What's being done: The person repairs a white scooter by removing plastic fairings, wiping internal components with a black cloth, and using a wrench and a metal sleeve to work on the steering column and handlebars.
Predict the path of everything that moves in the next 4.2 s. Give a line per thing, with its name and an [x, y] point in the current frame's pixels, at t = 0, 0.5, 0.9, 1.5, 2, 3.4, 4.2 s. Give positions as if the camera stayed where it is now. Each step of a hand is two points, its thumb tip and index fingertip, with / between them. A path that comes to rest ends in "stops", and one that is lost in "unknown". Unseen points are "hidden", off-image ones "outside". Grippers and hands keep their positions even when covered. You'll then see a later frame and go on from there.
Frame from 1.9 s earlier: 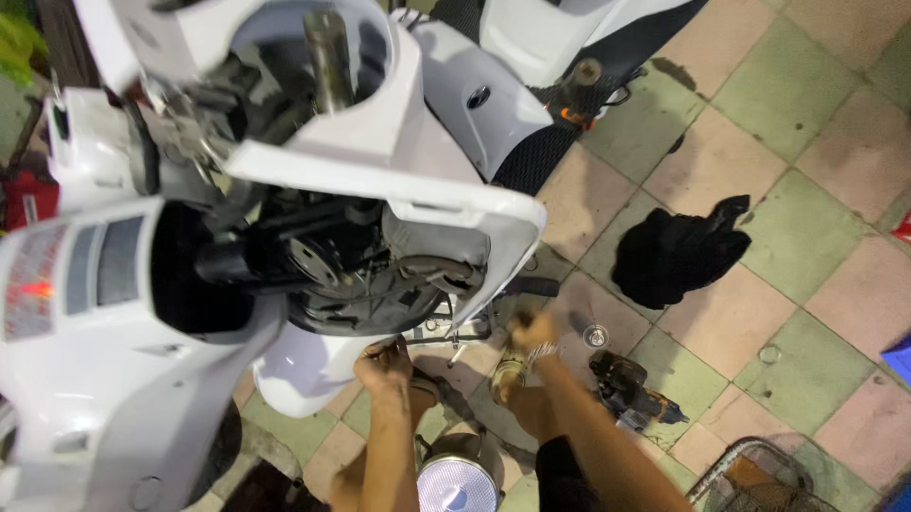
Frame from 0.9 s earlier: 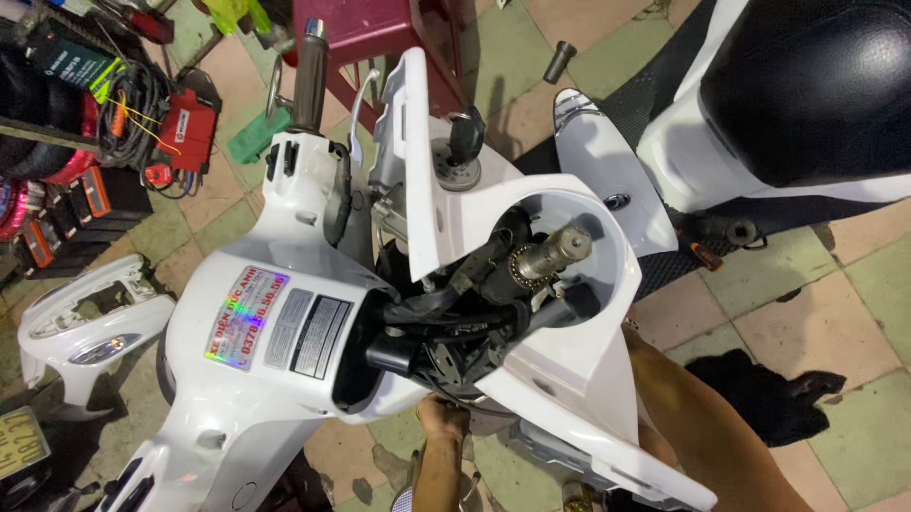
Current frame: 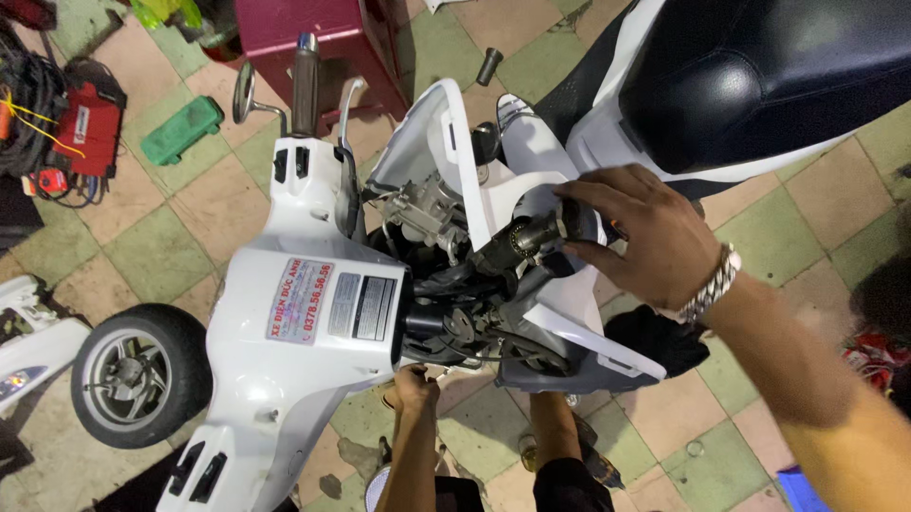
ball bearing ring: [522, 239] [517, 238] [524, 238] hidden hidden [476, 307] hidden
left hand: [418, 361]/[414, 360] [408, 361]/[410, 361] [396, 359]/[408, 361] [393, 351]/[406, 356] [390, 355]/[403, 358] [400, 413]/[410, 400] [384, 369]/[388, 351]
right hand: [565, 251]/[562, 189] [557, 237]/[523, 220] [545, 261]/[531, 222] [552, 234]/[516, 222] [549, 249]/[524, 223] [633, 219]/[647, 195] [561, 253]/[507, 253]

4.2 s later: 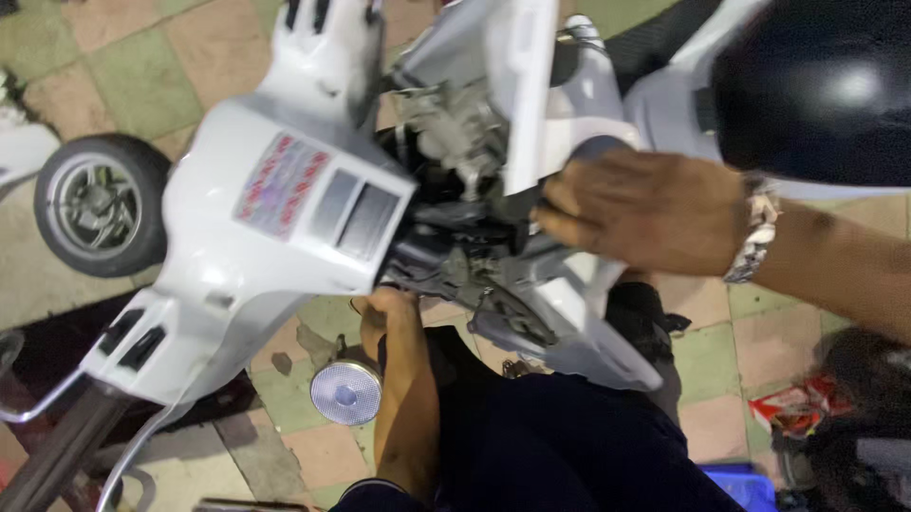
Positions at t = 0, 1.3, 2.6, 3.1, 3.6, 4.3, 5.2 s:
right hand: [599, 225]/[539, 205] [586, 238]/[591, 202] [595, 230]/[549, 184] [588, 218]/[572, 184] [553, 228]/[591, 203] [578, 230]/[571, 186] [593, 253]/[577, 195]

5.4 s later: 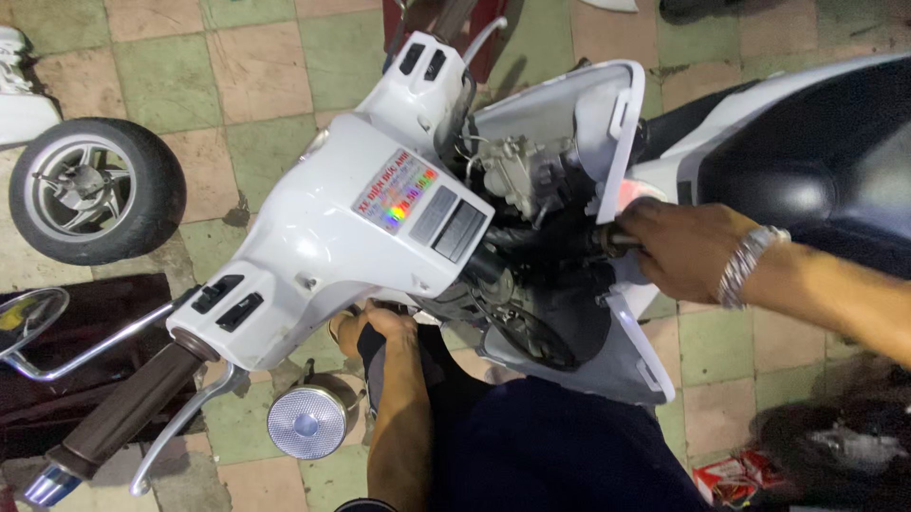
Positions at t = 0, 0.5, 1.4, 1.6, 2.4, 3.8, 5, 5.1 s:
right hand: [647, 267]/[611, 227] [663, 264]/[607, 223] [655, 261]/[593, 216] [660, 275]/[603, 230] [663, 268]/[588, 222] [668, 276]/[589, 237] [629, 265]/[593, 217] [620, 260]/[610, 218]

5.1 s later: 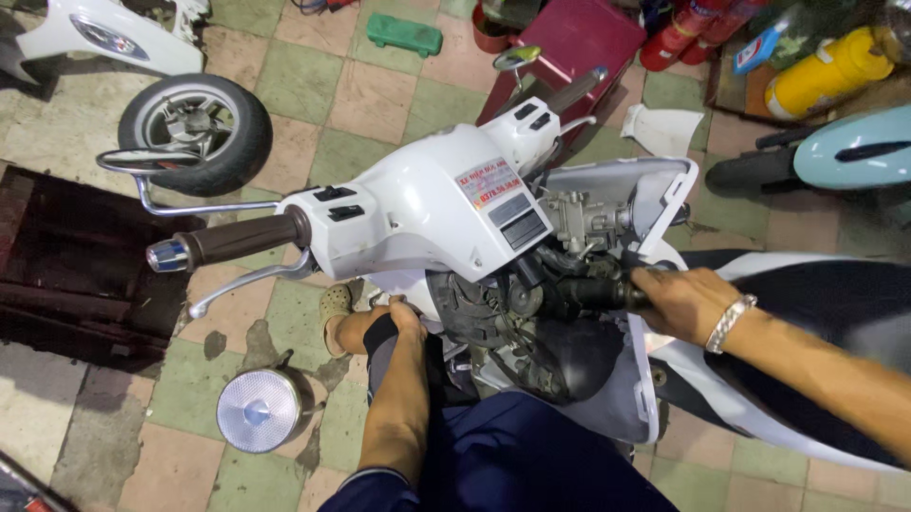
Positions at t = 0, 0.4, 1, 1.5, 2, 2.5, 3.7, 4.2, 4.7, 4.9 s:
right hand: [639, 309]/[640, 274] [633, 310]/[638, 279] [636, 304]/[619, 260] [629, 304]/[632, 272] [637, 304]/[624, 273] [638, 304]/[642, 284] [639, 306]/[626, 256] [627, 287]/[643, 264] [628, 314]/[629, 265] [635, 317]/[620, 266]

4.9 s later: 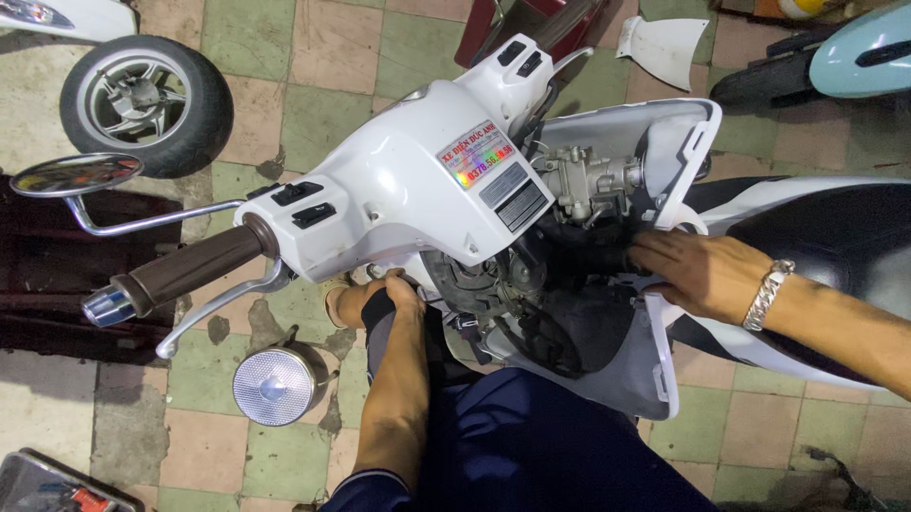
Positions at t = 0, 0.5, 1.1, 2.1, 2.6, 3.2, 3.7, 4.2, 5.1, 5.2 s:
right hand: [650, 294]/[631, 236] [642, 282]/[650, 230] [642, 271]/[637, 240] [649, 280]/[626, 244] [653, 277]/[643, 235] [653, 277]/[652, 228] [638, 271]/[627, 237] [643, 274]/[648, 231] [643, 278]/[632, 241] [642, 273]/[645, 243]

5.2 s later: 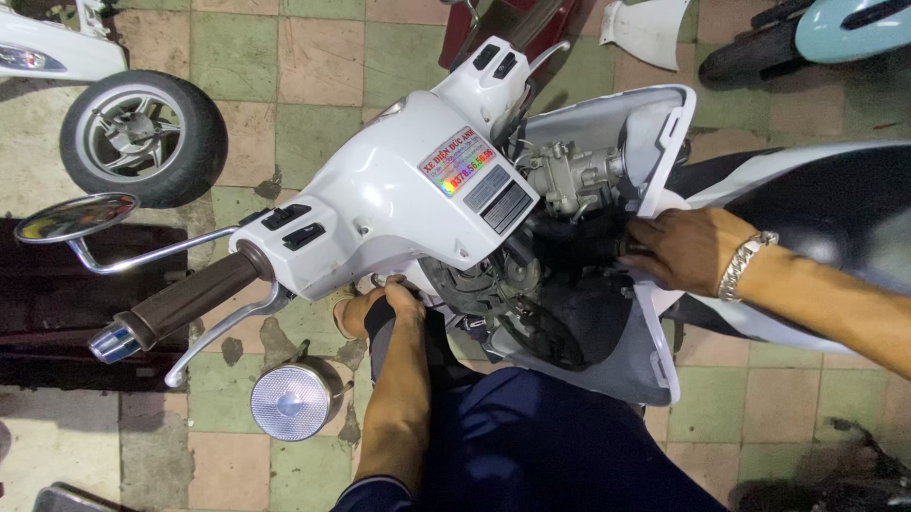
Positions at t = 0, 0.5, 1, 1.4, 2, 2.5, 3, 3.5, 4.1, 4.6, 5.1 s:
right hand: [634, 264]/[636, 233] [627, 271]/[616, 226] [629, 274]/[625, 238] [628, 270]/[637, 233] [633, 271]/[628, 244] [630, 266]/[637, 228] [637, 277]/[610, 241] [624, 263]/[641, 236] [634, 268]/[634, 229] [615, 265]/[647, 243] [633, 277]/[632, 222]

